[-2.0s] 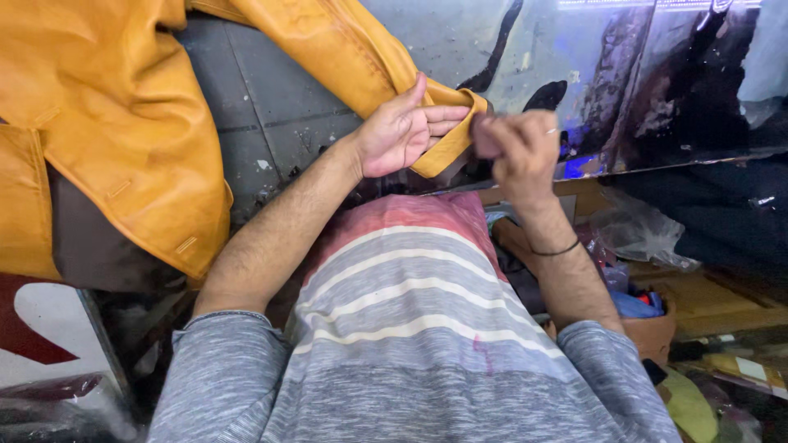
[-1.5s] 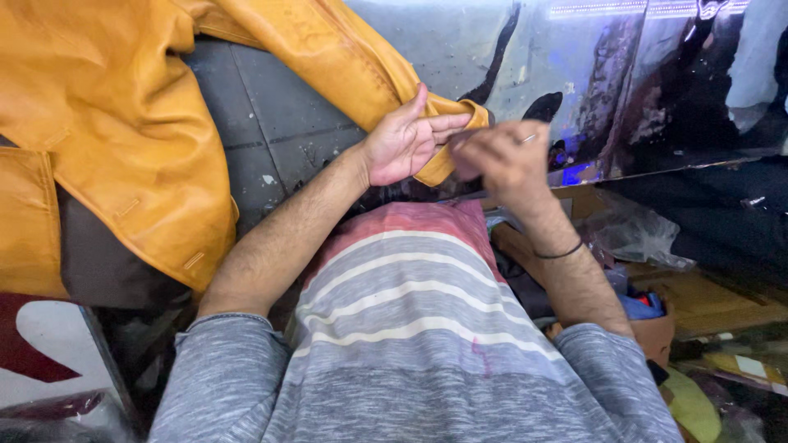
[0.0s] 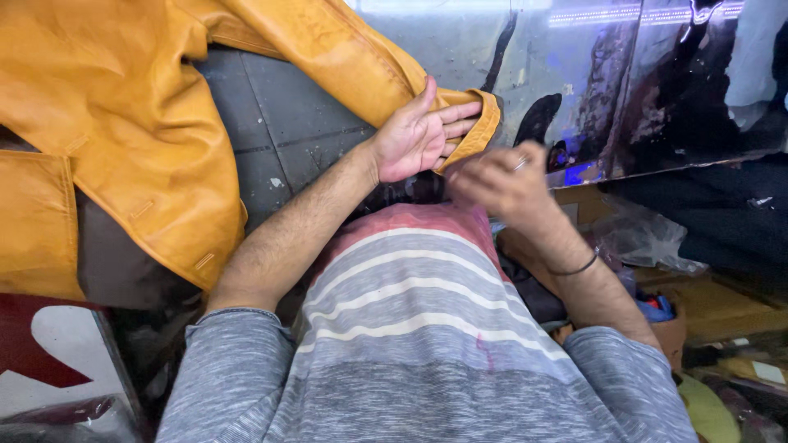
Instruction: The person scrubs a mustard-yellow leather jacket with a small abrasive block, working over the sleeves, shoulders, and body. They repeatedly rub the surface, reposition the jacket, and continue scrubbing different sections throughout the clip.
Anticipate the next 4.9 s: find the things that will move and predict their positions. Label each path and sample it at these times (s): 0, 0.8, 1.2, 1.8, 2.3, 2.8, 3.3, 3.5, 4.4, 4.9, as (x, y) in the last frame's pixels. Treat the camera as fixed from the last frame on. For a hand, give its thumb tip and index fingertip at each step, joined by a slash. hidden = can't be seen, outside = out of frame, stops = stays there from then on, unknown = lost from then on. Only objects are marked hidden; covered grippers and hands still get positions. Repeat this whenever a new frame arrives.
mustard-yellow leather jacket: (142, 105) (133, 85) (133, 90) (117, 85) (109, 92) (108, 85) (85, 93) (76, 86) (80, 70) (88, 39)
small maroon and yellow abrasive block: (465, 178) (585, 112) (469, 177) (453, 200) (483, 200) (473, 214) (475, 181) (477, 181) (470, 143) (486, 136)
left hand: (426, 77)/(485, 109) (434, 140)/(458, 141) (402, 201)/(429, 170) (398, 137)/(399, 123) (426, 182)/(417, 148) (405, 150)/(411, 127) (438, 115)/(460, 85) (415, 159)/(437, 110) (409, 144)/(413, 126) (410, 151)/(409, 135)
right hand: (478, 167)/(466, 160) (560, 116)/(561, 99) (481, 168)/(470, 164) (456, 205)/(450, 193) (498, 205)/(484, 186) (487, 217)/(473, 202) (484, 182)/(475, 174) (489, 181)/(473, 173) (472, 140)/(480, 131) (486, 128)/(495, 111)

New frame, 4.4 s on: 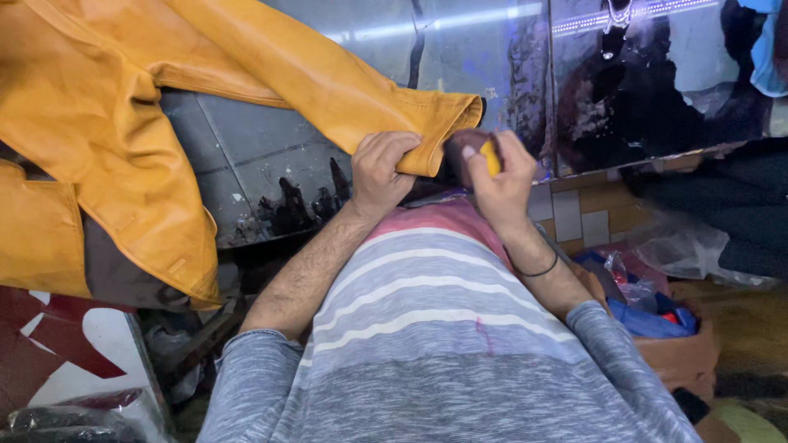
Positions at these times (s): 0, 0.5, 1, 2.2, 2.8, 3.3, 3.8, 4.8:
mustard-yellow leather jacket: (111, 123) (113, 98) (111, 101) (100, 76) (114, 30) outside (360, 60) (395, 150)
small maroon and yellow abrasive block: (474, 154) (492, 145) (508, 130) (505, 121) (435, 211) (460, 225) (439, 217) (437, 228)
left hand: (413, 158)/(414, 142) (414, 165)/(410, 151) (414, 162)/(410, 150) (416, 169)/(418, 158) (423, 176)/(427, 165) (418, 179)/(422, 168) (417, 182)/(424, 173) (425, 177)/(431, 168)
right hand: (475, 152)/(483, 142) (489, 139)/(497, 121) (493, 133)/(501, 118) (483, 134)/(490, 112) (444, 212)/(451, 188) (439, 228)/(460, 213) (432, 220)/(457, 210) (423, 223)/(437, 216)

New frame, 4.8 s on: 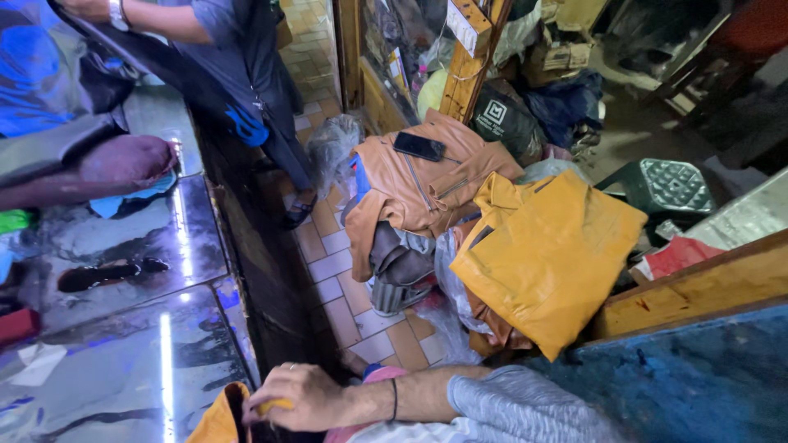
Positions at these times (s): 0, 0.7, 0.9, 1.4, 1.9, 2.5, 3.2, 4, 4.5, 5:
mustard-yellow leather jacket: (219, 421) outside outside outside outside outside outside outside outside outside
small maroon and yellow abrasive block: (265, 407) (264, 363) (263, 358) (238, 358) (181, 245) (6, 189) (27, 369) stops
left hand: (249, 389)/(237, 387) (250, 425)/(242, 420) (248, 438)/(239, 430) outside (255, 435)/(225, 417) (271, 413)/(236, 403) (280, 383)/(249, 376) outside outside outside
right hand: (265, 415)/(257, 405) (271, 361)/(263, 348) (271, 357)/(264, 342) (256, 343)/(245, 333) (200, 224)/(180, 215) (40, 157)/(5, 171) (196, 347)/(157, 350) outside outside outside

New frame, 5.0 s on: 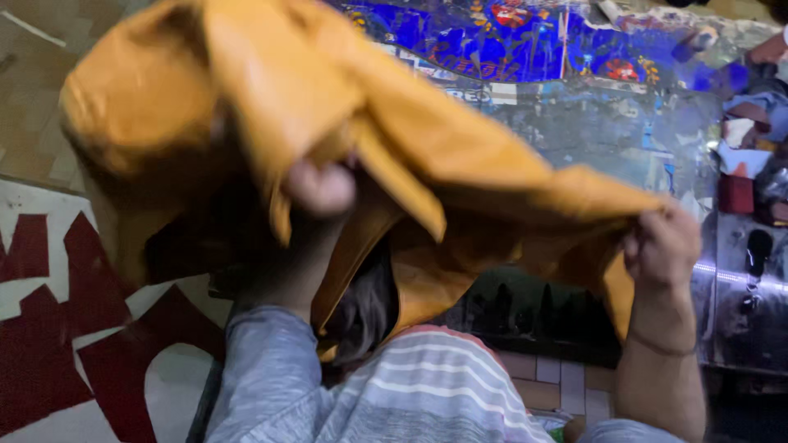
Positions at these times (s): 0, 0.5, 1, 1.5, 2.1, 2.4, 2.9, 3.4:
mustard-yellow leather jacket: (369, 160) (454, 125) (438, 163) (419, 173) (411, 185) (412, 187) (424, 174) (407, 187)
left hand: (354, 93)/(356, 70) (386, 138)/(379, 114) (392, 262)/(405, 230) (202, 125)/(144, 109) (394, 316)/(405, 276) (439, 287)/(432, 251) (439, 285)/(438, 255) (413, 289)/(395, 244)
right hand: (646, 206)/(631, 200) (522, 247)/(541, 229) (433, 307)/(426, 307) (675, 258)/(670, 256) (490, 239)/(488, 217) (446, 165)/(454, 148) (546, 100)/(534, 101) (450, 68)/(450, 64)

